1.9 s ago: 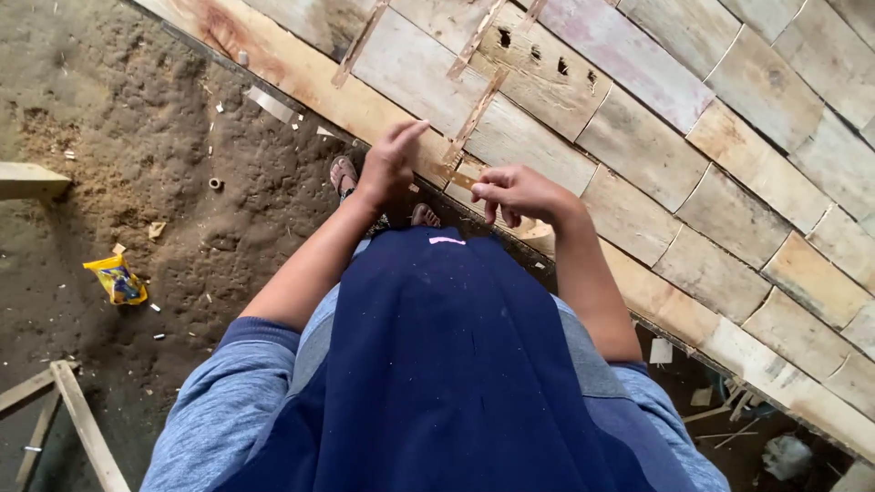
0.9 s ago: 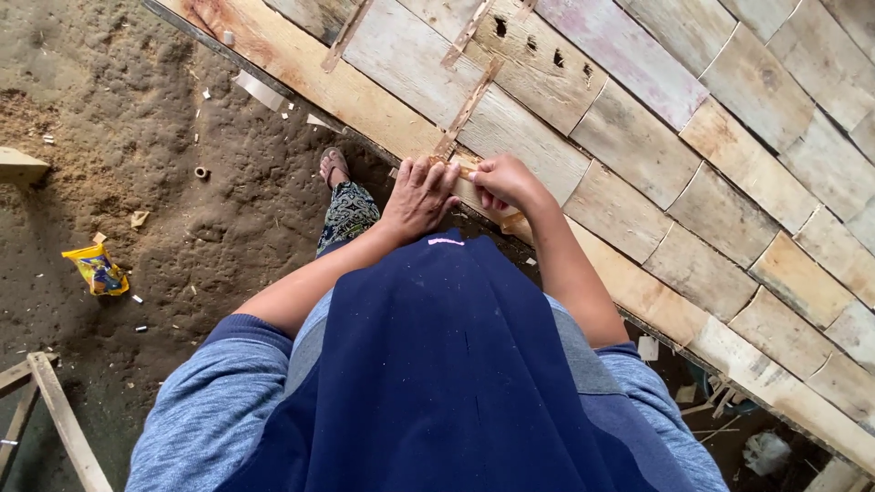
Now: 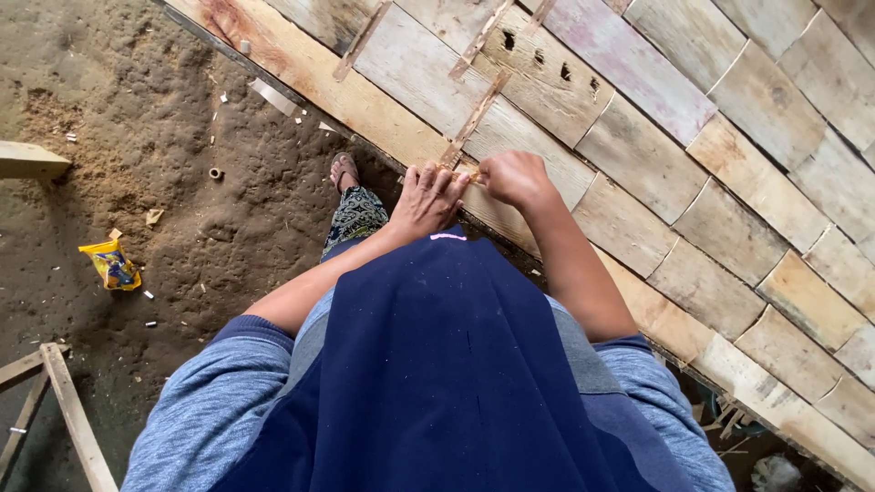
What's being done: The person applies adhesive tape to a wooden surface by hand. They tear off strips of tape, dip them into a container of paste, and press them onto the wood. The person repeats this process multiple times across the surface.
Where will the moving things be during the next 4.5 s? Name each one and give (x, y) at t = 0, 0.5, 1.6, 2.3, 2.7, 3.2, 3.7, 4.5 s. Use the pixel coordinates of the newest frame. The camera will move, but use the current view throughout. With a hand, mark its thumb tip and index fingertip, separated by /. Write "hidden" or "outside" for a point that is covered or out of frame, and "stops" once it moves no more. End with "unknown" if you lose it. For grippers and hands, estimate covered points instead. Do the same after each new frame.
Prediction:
brown perforated tape strip: (473, 174) (519, 165) (492, 191) (499, 191) (537, 190) (555, 199) (531, 167) (481, 99)
left hand: (460, 201)/(465, 176) (464, 202)/(472, 178) (439, 184)/(453, 158) (448, 209)/(460, 185) (451, 217)/(463, 195) (522, 174)/(545, 146) (517, 183)/(540, 154) (464, 136)/(467, 126)
right hand: (483, 183)/(490, 186) (510, 156)/(505, 162) (456, 191)/(454, 204) (456, 201)/(457, 213) (487, 195)/(487, 210) (505, 201)/(502, 215) (546, 172)/(532, 177) (530, 73)/(505, 45)

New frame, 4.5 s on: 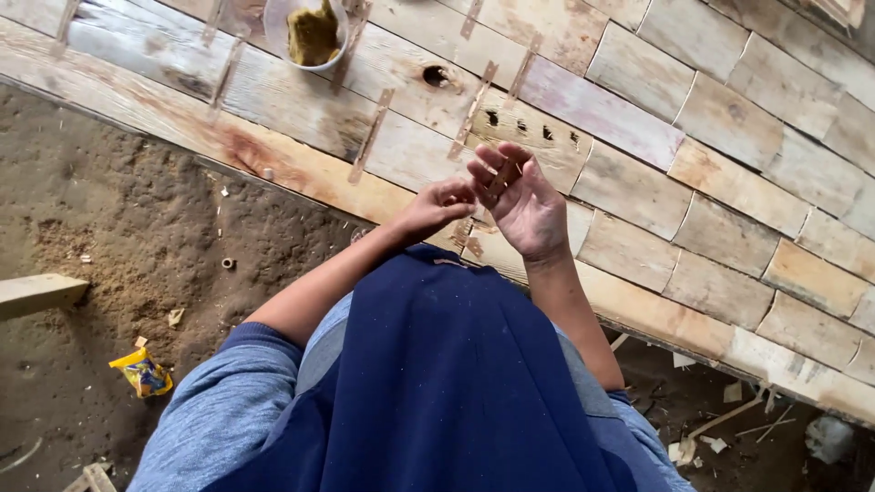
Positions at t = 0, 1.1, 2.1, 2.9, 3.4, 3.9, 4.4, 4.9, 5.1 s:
brown perforated tape strip: (489, 184) hidden (431, 145) (407, 124) (411, 122) (439, 127) (473, 149) (468, 231) (467, 241)
clear plastic tub with yellow paste: (308, 30) (351, 68) (411, 129) stops
left hand: (477, 212)/(479, 203) (331, 131)/(327, 106) (407, 170)/(413, 168) (372, 147)/(371, 130) (367, 141)/(368, 131) (323, 106)/(326, 82) (406, 223)/(415, 205) (483, 202)/(479, 192) (482, 202)/(478, 195)
right hand: (532, 164)/(506, 146) (361, 109)/(356, 92) (479, 92)/(463, 77) (483, 91)/(502, 66) (395, 172)/(383, 137) (435, 128)/(439, 122) (440, 162)/(423, 165) (453, 249)/(438, 263) (455, 261)/(435, 277)

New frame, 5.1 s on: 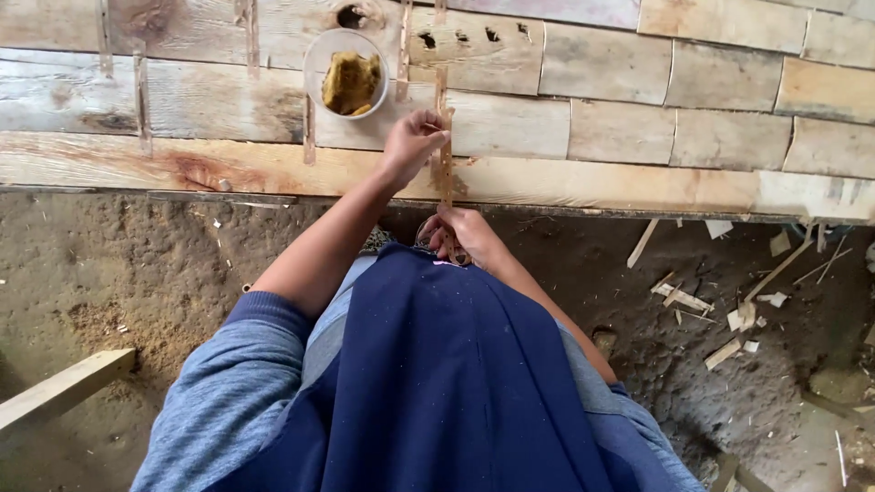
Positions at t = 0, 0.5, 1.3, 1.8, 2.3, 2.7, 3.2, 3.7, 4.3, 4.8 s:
brown perforated tape strip: (446, 178) (447, 187) (445, 192) (445, 211) (448, 218) (459, 226) (521, 162) hidden hidden (383, 110)
left hand: (448, 132)/(442, 126) (447, 139)/(444, 134) (444, 149)/(433, 125) (455, 172)/(457, 149) (454, 199)/(456, 150) (449, 203)/(456, 152) (446, 200)/(451, 143) (442, 201)/(446, 191) (440, 202)/(443, 196) (384, 113)/(379, 110)
right hand: (440, 202)/(426, 226) (441, 222)/(429, 242) (437, 223)/(426, 243) (433, 221)/(425, 241) (440, 219)/(430, 238) (448, 220)/(447, 238) (493, 169)/(508, 165) (437, 159)/(469, 123) (456, 121)/(477, 116) (388, 142)/(378, 139)

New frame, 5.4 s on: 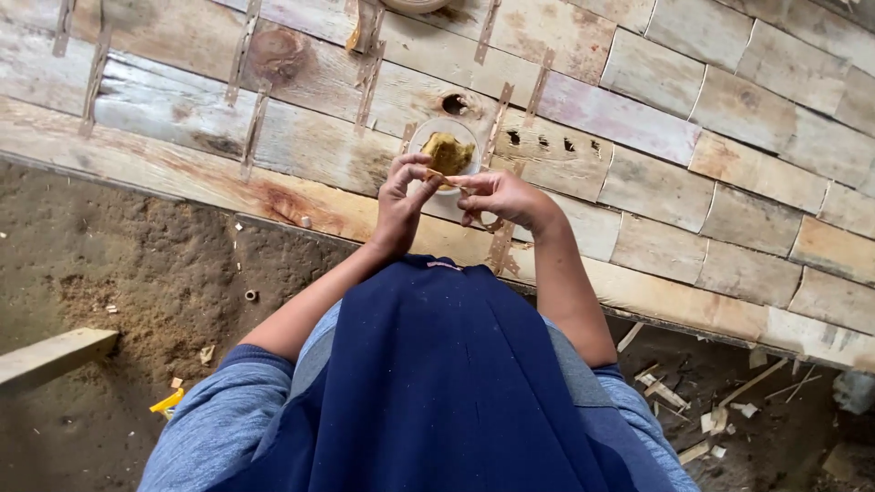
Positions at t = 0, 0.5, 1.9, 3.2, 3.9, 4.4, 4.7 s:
brown perforated tape strip: (451, 182) (417, 143) (471, 166) (800, 23) outside outside outside
left hand: (438, 177)/(436, 180) (411, 144)/(407, 148) (477, 172)/(471, 169) (690, 64)/(692, 28) outside outside outside
right hand: (459, 207)/(447, 181) (411, 183)/(415, 151) (469, 176)/(475, 134) (809, 27)/(801, 36) outside outside outside

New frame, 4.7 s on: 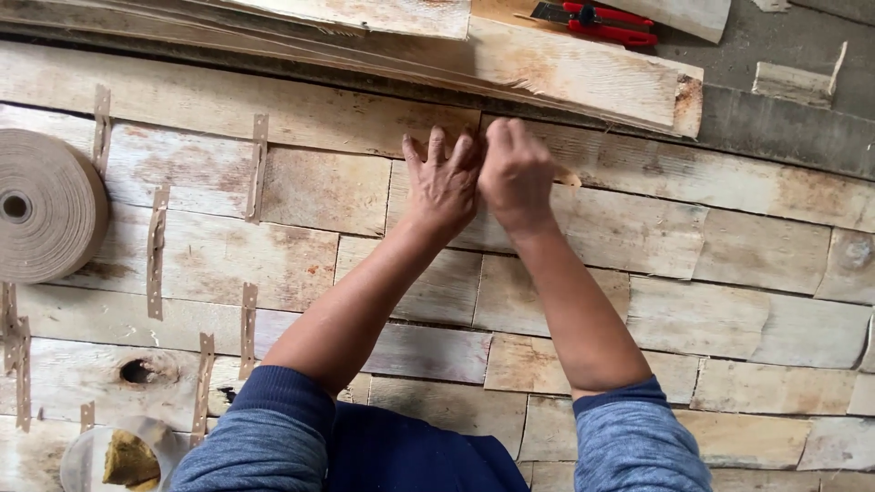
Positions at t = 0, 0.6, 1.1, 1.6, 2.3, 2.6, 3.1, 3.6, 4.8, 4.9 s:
brown perforated tape strip: (554, 172) (499, 164) (469, 145) (467, 137) (464, 134) (469, 137) (476, 143) (478, 155) (468, 169) (467, 169)
left hand: (471, 177)/(482, 141) (485, 143)/(486, 109) (461, 162)/(465, 134) (448, 144)/(445, 121) (440, 154)/(445, 119) (458, 169)/(468, 142) (452, 177)/(463, 155) (471, 139)/(473, 88) (449, 164)/(482, 136) (457, 161)/(482, 139)
right hand: (499, 139)/(491, 141) (529, 131)/(542, 112) (488, 123)/(501, 123) (487, 128)/(499, 130) (469, 148)/(497, 131) (472, 139)/(497, 131) (491, 125)/(511, 122) (478, 168)/(478, 176) (477, 173)/(471, 184) (476, 175)/(473, 191)

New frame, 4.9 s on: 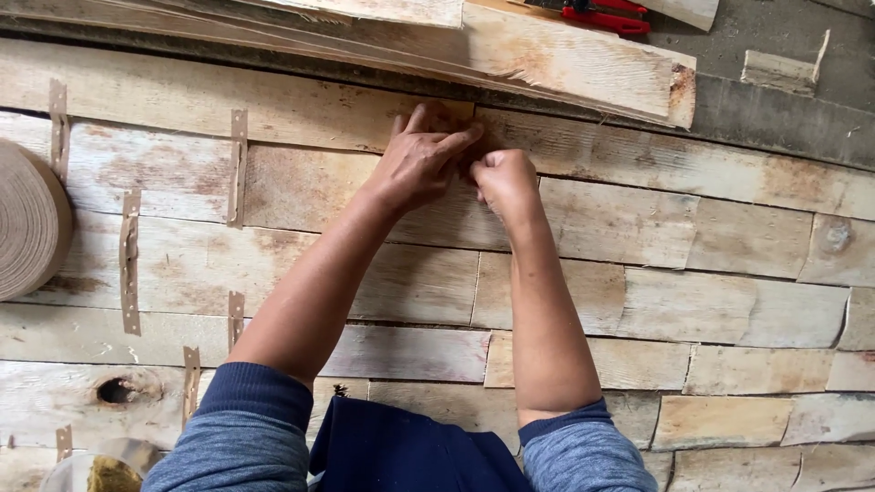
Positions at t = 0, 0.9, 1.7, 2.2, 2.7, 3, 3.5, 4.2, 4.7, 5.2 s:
large roll of brown tape: (11, 221) (11, 221) (11, 221) (11, 221) (11, 221) (11, 221) (11, 221) outside outside outside
left hand: (456, 155)/(482, 133) (451, 165)/(475, 90) (464, 151)/(484, 115) (459, 154)/(497, 122) (373, 485)/(378, 460) outside outside outside outside outside
right hand: (474, 170)/(470, 186) (482, 125)/(518, 126) (473, 175)/(509, 133) (491, 180)/(510, 154) (379, 439)/(382, 433) (330, 478)/(325, 473) (4, 432)/outside outside outside outside

